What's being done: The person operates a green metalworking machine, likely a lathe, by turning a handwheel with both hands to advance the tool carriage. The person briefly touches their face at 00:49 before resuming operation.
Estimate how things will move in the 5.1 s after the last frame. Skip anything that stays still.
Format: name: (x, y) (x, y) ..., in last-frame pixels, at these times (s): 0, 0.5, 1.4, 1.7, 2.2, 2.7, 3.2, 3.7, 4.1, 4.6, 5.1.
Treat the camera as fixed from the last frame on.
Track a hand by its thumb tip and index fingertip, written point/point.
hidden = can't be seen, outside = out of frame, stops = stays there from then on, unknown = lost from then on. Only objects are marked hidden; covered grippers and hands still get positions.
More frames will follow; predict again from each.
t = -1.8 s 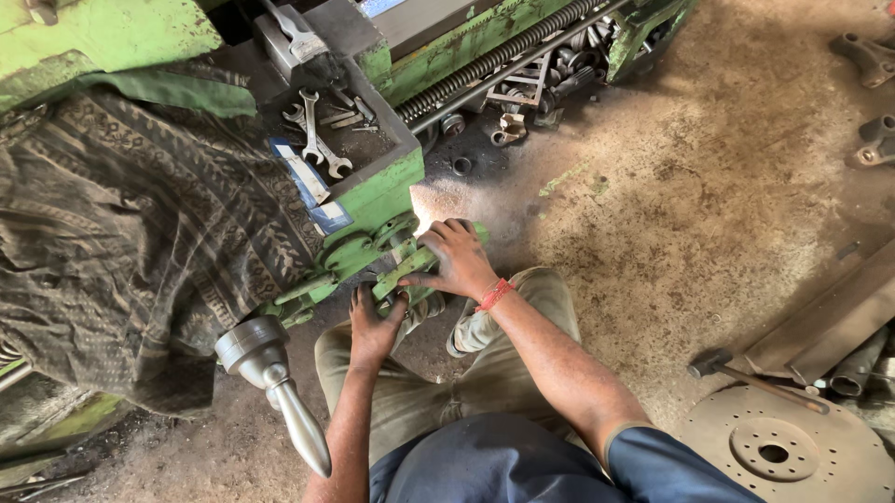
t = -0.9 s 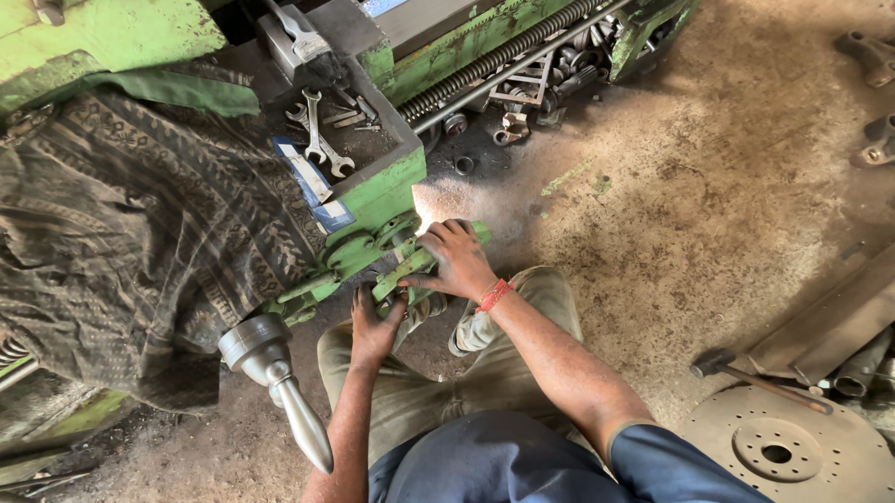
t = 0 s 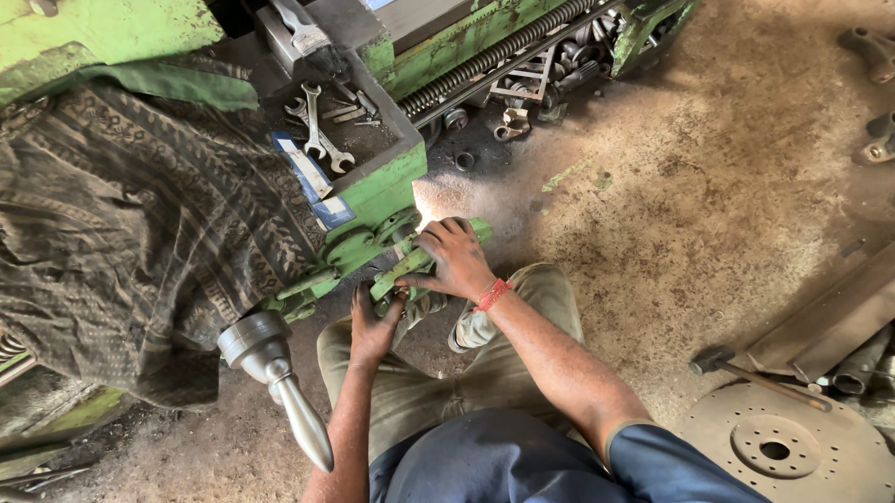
right hand: (399, 288)/(420, 244) (399, 288)/(418, 245) (397, 294)/(416, 247) (397, 294)/(417, 249) (396, 297)/(415, 249) (394, 296)/(413, 249) (394, 298)/(414, 248) (391, 298)/(409, 251) (390, 298)/(406, 251) (390, 300)/(405, 253) (433, 262)/(444, 235)

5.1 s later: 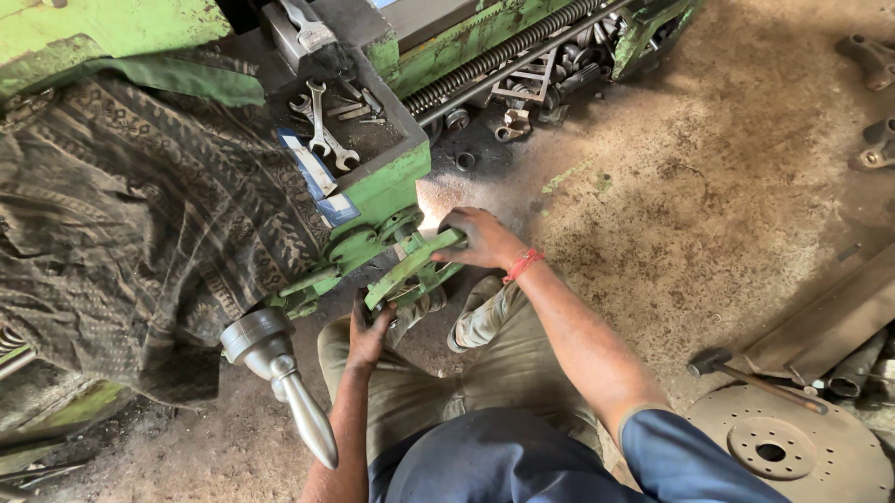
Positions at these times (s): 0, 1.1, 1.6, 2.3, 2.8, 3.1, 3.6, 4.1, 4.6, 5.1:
green handwheel: (422, 263) (417, 267) (437, 252) (442, 251) (429, 263) (425, 265) (435, 257) (434, 257) (420, 270) (421, 271)
left hand: (393, 304)/(372, 281) (397, 306)/(371, 283) (421, 286)/(395, 264) (422, 289)/(390, 264) (412, 304)/(383, 276) (409, 307)/(379, 280) (417, 294)/(387, 266) (418, 291)/(380, 277) (406, 310)/(376, 283) (406, 312)/(371, 290)
right hand: (434, 261)/(446, 235) (431, 263)/(451, 231) (452, 241)/(470, 212) (451, 245)/(472, 205) (441, 258)/(455, 225) (433, 266)/(451, 226) (445, 249)/(455, 219) (444, 253)/(455, 220) (424, 270)/(444, 233) (423, 275)/(443, 235)

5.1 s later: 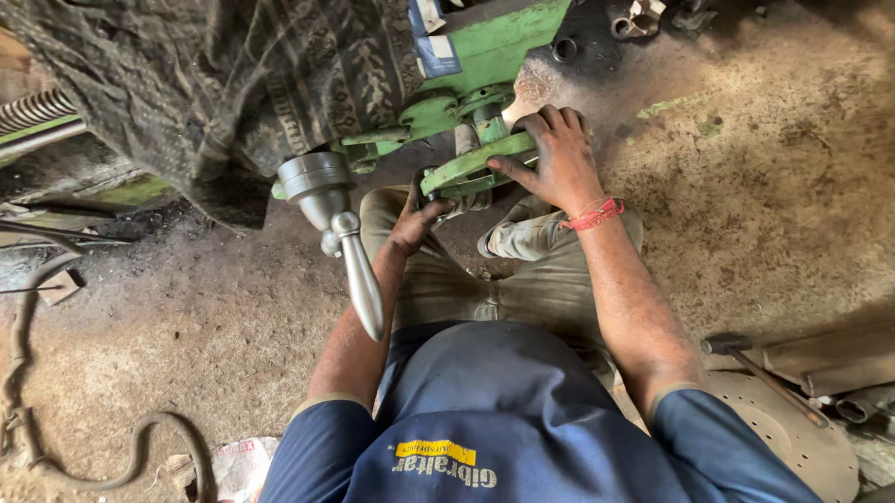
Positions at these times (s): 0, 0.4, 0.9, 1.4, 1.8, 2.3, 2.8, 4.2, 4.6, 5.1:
green handwheel: (482, 163) (487, 168) (501, 165) (522, 153) (502, 167) (502, 168) (500, 168) (499, 162) (494, 164) (490, 170)
left hand: (452, 202)/(421, 166) (433, 205)/(415, 170) (444, 209)/(429, 175) (464, 190)/(448, 165) (469, 193)/(462, 179) (451, 196)/(442, 181) (448, 201)/(442, 190) (463, 191)/(464, 177) (465, 190)/(464, 176) (455, 199)/(449, 171)
right hand: (487, 168)/(522, 130) (365, 298)/(361, 241) (353, 455)/(328, 406) (304, 497)/(268, 462) (327, 417)/(302, 387) outside/(750, 500) outside (491, 176)/(517, 142) (483, 178)/(499, 141) (496, 179)/(517, 138)

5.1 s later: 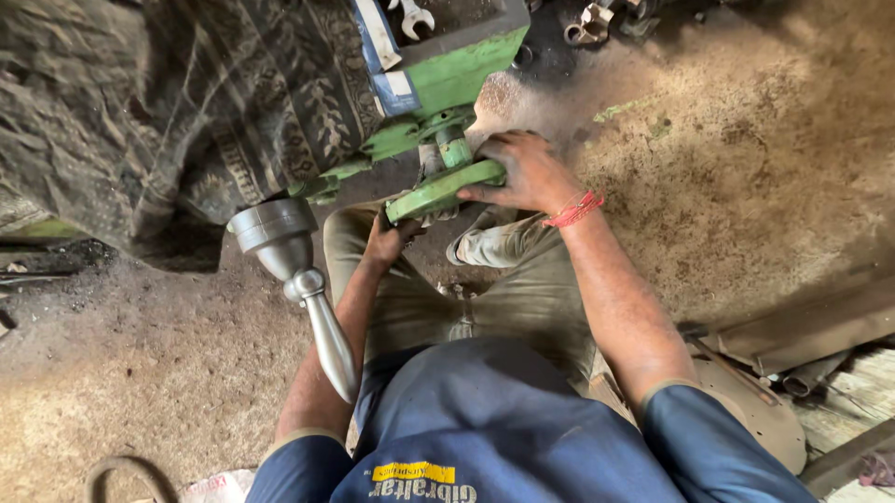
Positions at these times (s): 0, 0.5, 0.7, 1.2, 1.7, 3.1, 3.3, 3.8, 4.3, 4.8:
left hand: (422, 215)/(414, 186) (422, 215)/(415, 185) (422, 215)/(415, 185) (427, 211)/(403, 177) (437, 200)/(420, 177) (434, 198)/(417, 184) stops
right hand: (462, 198)/(481, 154) (453, 205)/(480, 164) (452, 206)/(480, 168) (445, 205)/(476, 174) (445, 205)/(464, 165) (462, 197)/(493, 150) stops

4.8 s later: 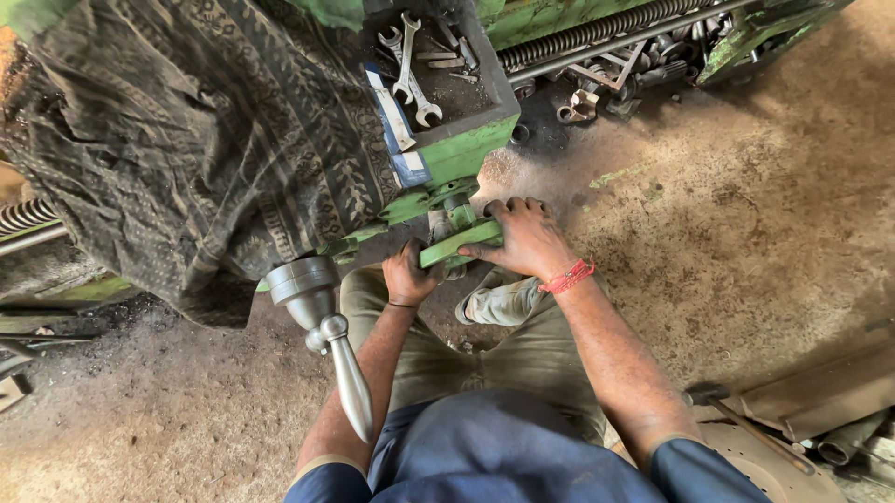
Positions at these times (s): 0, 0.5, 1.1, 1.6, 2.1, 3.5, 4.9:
right hand: (464, 256)/(493, 213) (473, 248)/(500, 208) (463, 254)/(490, 209) (451, 261)/(481, 210) (447, 263)/(480, 210) (442, 268)/(474, 214) (480, 249)/(498, 212)

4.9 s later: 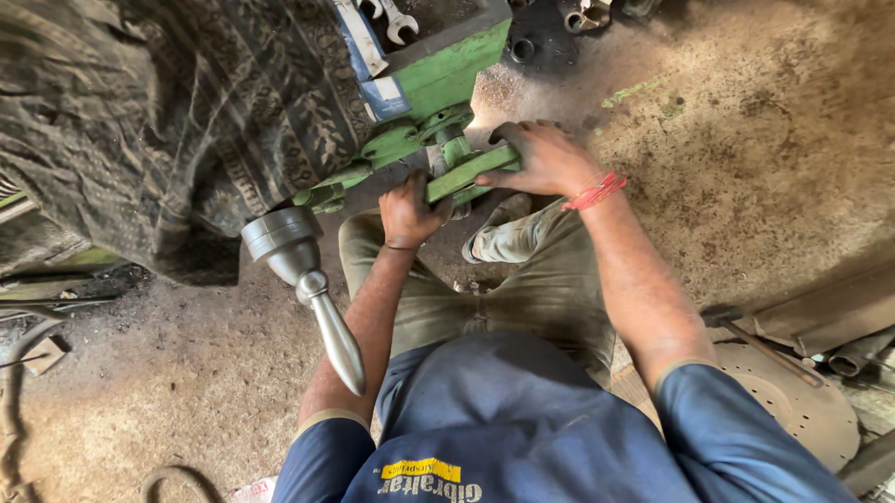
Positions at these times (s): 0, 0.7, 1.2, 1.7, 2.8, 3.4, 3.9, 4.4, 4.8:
right hand: (479, 186)/(498, 143) (470, 187)/(492, 145) (465, 189)/(488, 146) (462, 194)/(488, 147) (456, 195)/(481, 140) stops

